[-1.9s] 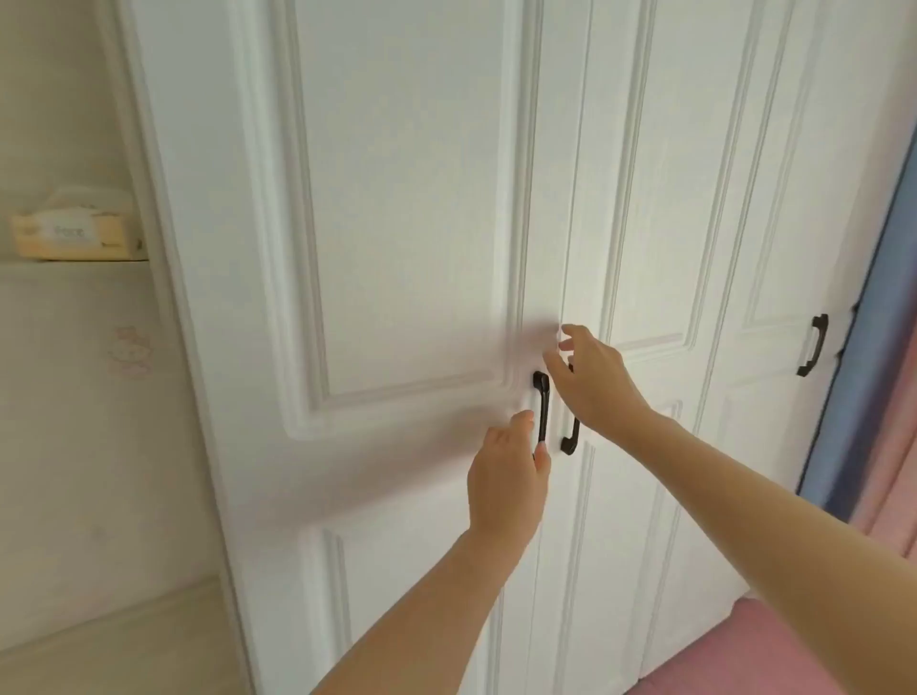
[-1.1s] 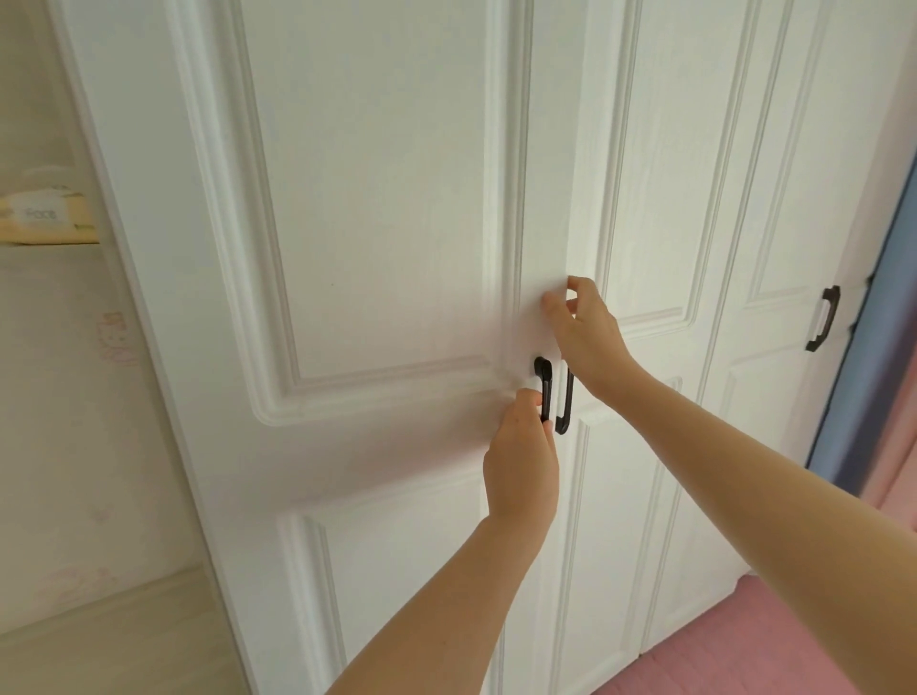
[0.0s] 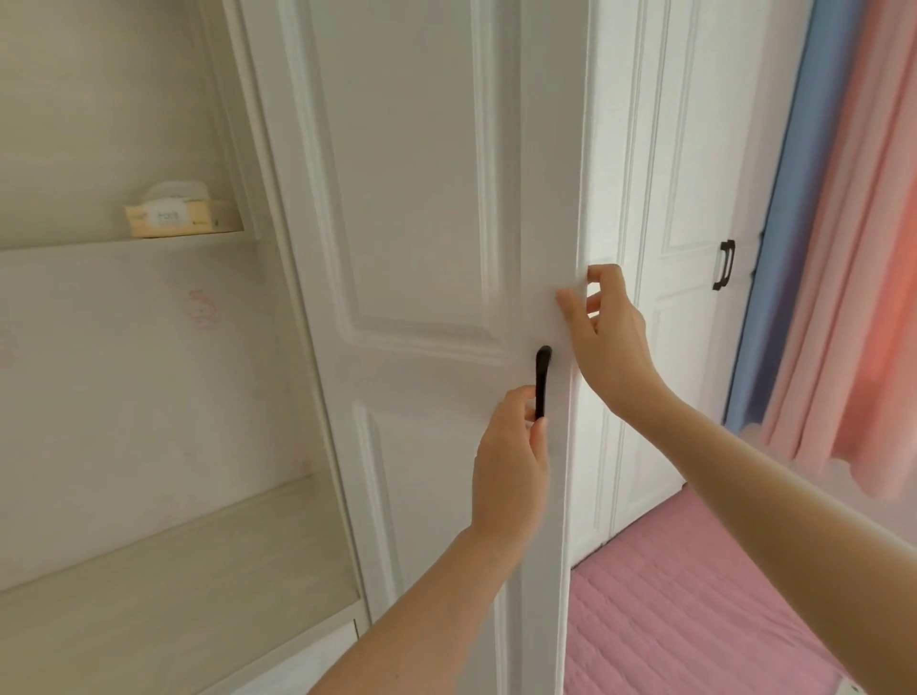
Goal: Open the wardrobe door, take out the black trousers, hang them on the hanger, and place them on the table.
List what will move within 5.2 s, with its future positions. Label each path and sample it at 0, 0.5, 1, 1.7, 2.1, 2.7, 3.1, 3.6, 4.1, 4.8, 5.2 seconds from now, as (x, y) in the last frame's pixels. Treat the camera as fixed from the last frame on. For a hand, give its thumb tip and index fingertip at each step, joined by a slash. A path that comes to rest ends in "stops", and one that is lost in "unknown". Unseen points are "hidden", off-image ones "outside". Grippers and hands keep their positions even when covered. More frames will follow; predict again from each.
white wardrobe door: (437, 387) (363, 444) (314, 452) (329, 479) (155, 380) stops
black drawstring trousers on blue hanger: hidden hidden (431, 488) (431, 488) (431, 488) (431, 488) (431, 488) (424, 460) (428, 453) (432, 437) (433, 441)
black top on pink hanger: hidden hidden (451, 471) (451, 471) (451, 471) (451, 471) (451, 471) (449, 443) (466, 432) (468, 422) (465, 421)
left hand: (540, 415)/(544, 395) (412, 526)/(394, 482) (351, 574)/(289, 505) (366, 579)/(311, 517) (496, 488)/(486, 443) (441, 343)/(431, 329) (432, 331)/(424, 323) (433, 320)/(424, 304) (428, 302)/(426, 300) (428, 283)/(436, 279) (431, 279)/(440, 275)
right hand: (566, 286)/(575, 280) (412, 371)/(420, 323) (286, 420)/(302, 315) (454, 421)/(444, 350) (539, 400)/(524, 360) (476, 329)/(475, 315) (441, 324)/(449, 316) (453, 335)/(458, 310) (461, 318)/(457, 312) (466, 298)/(456, 292) (469, 295)/(459, 288)

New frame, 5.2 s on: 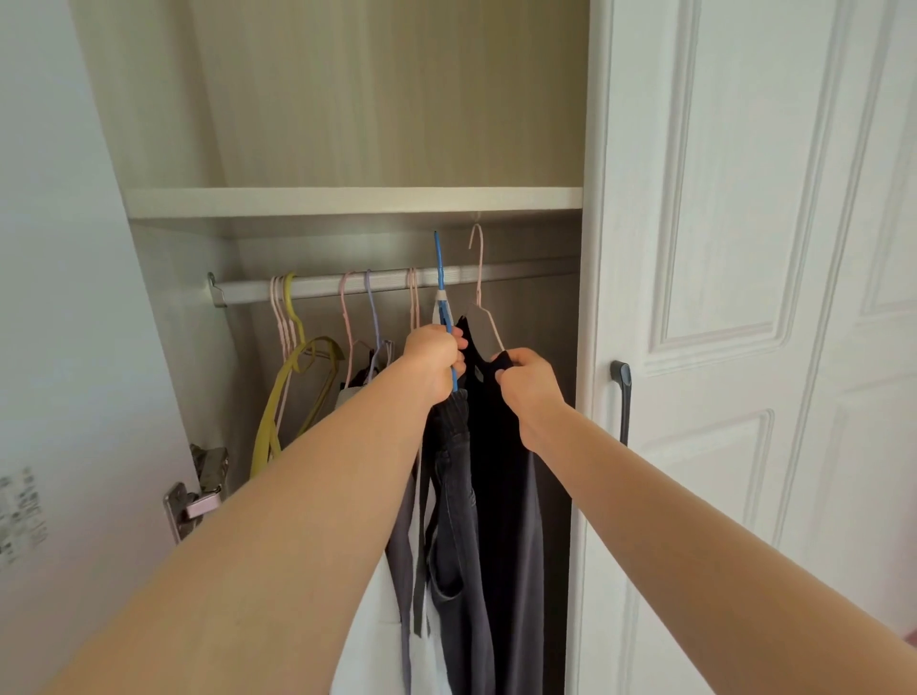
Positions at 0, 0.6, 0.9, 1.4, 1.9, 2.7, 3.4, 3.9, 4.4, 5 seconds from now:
black drawstring trousers on blue hanger: (456, 559) (451, 639) outside outside outside hidden hidden hidden hidden hidden
black top on pink hanger: (507, 530) (520, 584) (526, 645) outside (703, 631) outside outside outside hidden hidden
left hand: (450, 342)/(463, 337) (450, 390)/(462, 397) (439, 448)/(460, 437) outside/(545, 660) unknown
right hand: (507, 374)/(491, 361) (540, 459)/(516, 430) (588, 566)/(555, 527) unknown

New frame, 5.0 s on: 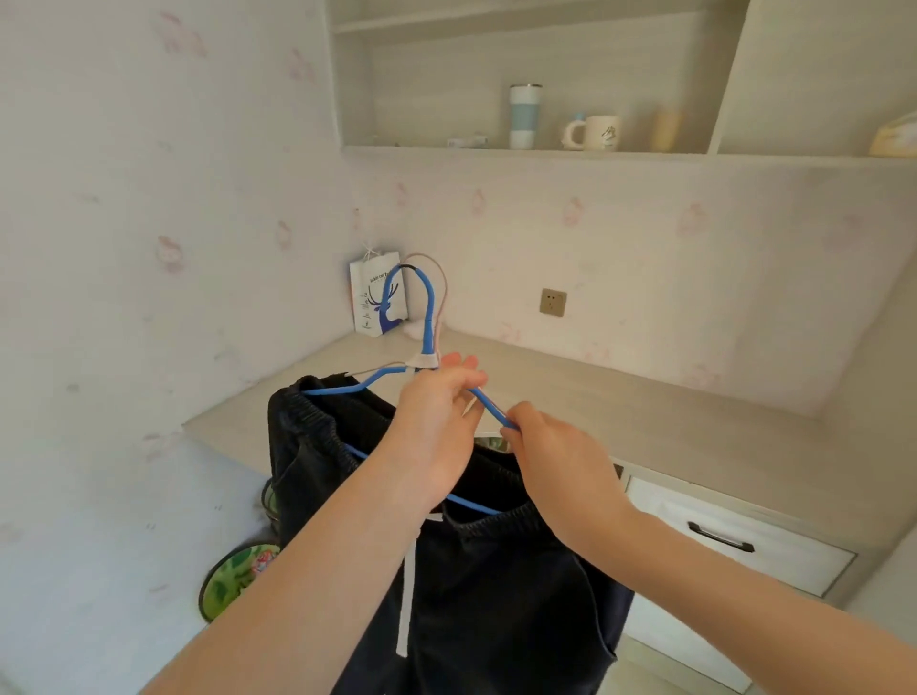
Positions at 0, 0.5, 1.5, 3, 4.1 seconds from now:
black drawstring trousers on blue hanger: (466, 602) (436, 464) (353, 361) (370, 397) (376, 416)
black top on pink hanger: (365, 430) (426, 376) (342, 279) (355, 340) (361, 357)
left hand: (483, 380)/(463, 354) (431, 316)/(438, 309) (284, 268)/(285, 265) (322, 325)/(317, 327) (339, 354)/(332, 347)
right hand: (500, 424)/(510, 425) (453, 335)/(456, 341) (387, 251)/(392, 255) (379, 317)/(381, 320) (382, 339)/(386, 336)

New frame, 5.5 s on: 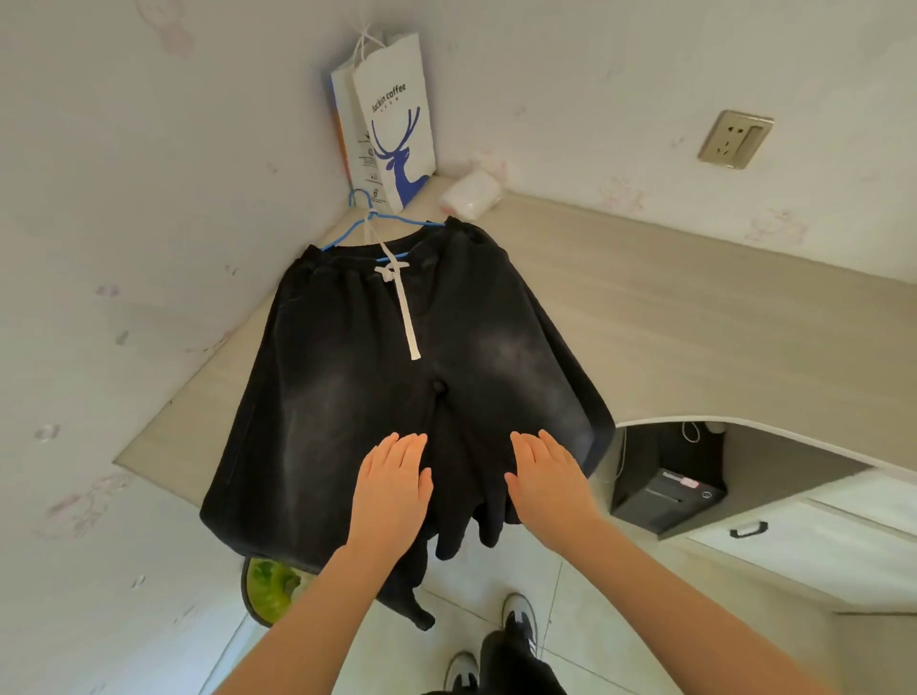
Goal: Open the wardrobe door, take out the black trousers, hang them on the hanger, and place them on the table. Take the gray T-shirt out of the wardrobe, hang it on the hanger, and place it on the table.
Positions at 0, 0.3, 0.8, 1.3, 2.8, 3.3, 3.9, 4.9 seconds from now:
left hand: (428, 476)/(422, 444) (521, 525)/(520, 490) outside outside outside unknown
right hand: (504, 467)/(514, 427) (604, 544)/(622, 499) outside outside unknown

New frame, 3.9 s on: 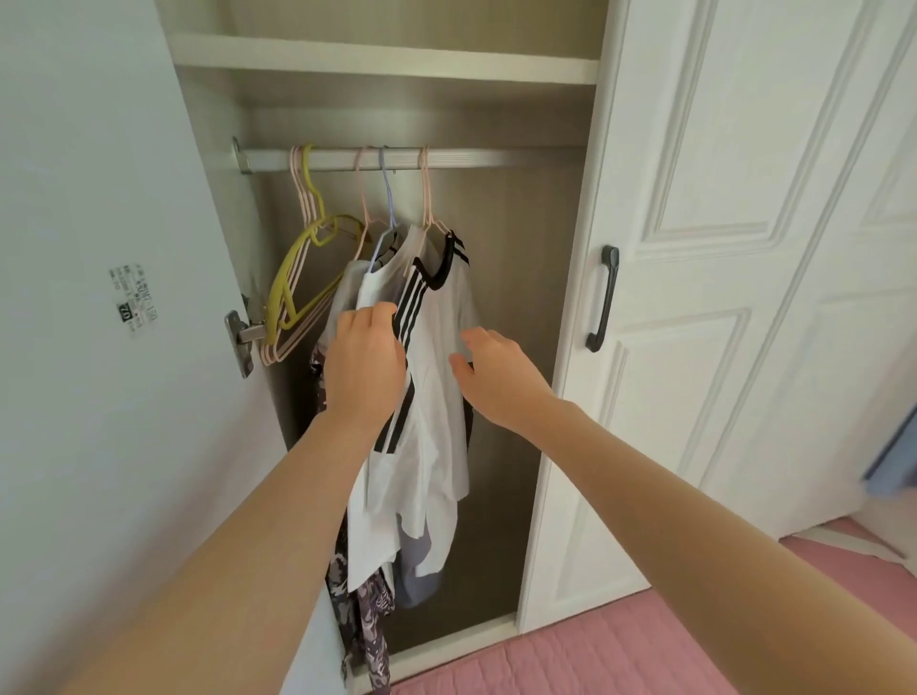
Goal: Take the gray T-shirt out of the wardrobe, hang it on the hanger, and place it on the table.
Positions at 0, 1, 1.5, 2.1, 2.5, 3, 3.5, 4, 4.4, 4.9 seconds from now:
gray lettered T-shirt on pink hanger: (415, 566) (415, 566) (434, 422) (436, 410) (446, 460) (459, 589) outside outside outside outside
light shirt with black stripes on pink hanger: (427, 401) (446, 401) (488, 401) (484, 386) (494, 432) (530, 600) outside hidden hidden hidden
left hand: (396, 334)/(389, 308) (415, 312)/(406, 302) (428, 254)/(428, 252) (430, 216)/(440, 206) (429, 255)/(444, 253) (417, 368)/(443, 350) outside/(447, 665) unknown
right hand: (454, 353)/(462, 344) (444, 290)/(459, 271) (460, 270)/(449, 264) (473, 224)/(465, 231) (479, 266)/(472, 272) (515, 399)/(492, 397) outside unknown

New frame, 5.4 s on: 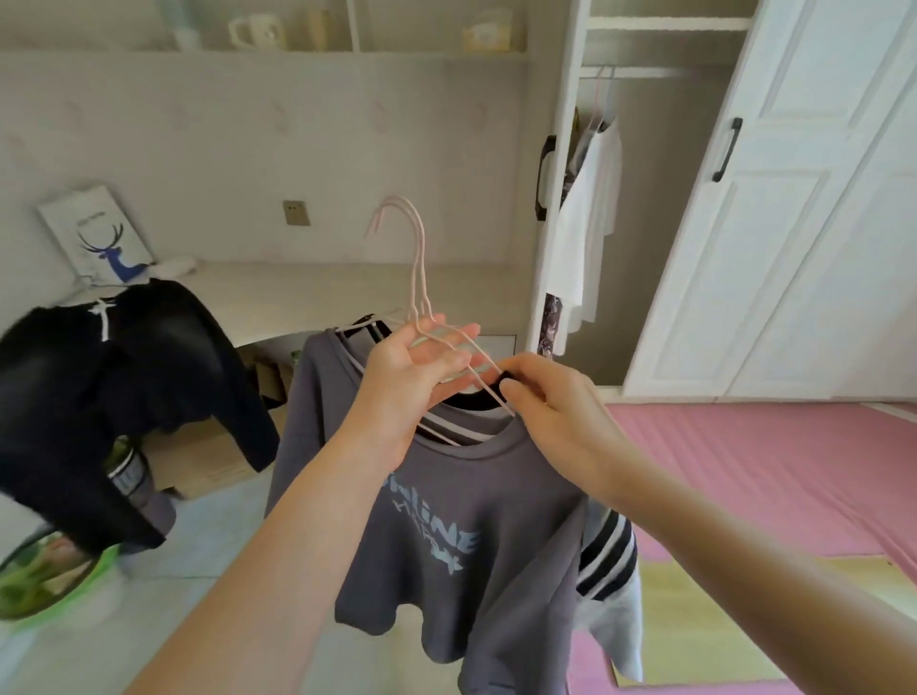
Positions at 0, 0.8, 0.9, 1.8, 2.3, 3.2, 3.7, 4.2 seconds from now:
gray lettered T-shirt on pink hanger: (444, 530) (152, 489) (132, 474) (176, 344) (118, 322) (37, 281) (80, 302) (99, 332)
light shirt with black stripes on pink hanger: (605, 545) (286, 465) (267, 449) (175, 290) (114, 278) (46, 207) (104, 244) (172, 283)
left hand: (465, 351)/(455, 317) (169, 333)/(172, 329) (154, 327)/(158, 327) (89, 291)/(79, 274) (18, 291)/(21, 286) outside (8, 255)/(9, 273) (23, 307)/(26, 311)
right hand: (509, 379)/(481, 382) (218, 377)/(219, 359) (203, 364)/(205, 353) (201, 270)/(196, 275) (138, 250)/(135, 254) (61, 183)/(62, 185) (102, 234)/(103, 240) (125, 280)/(127, 282)

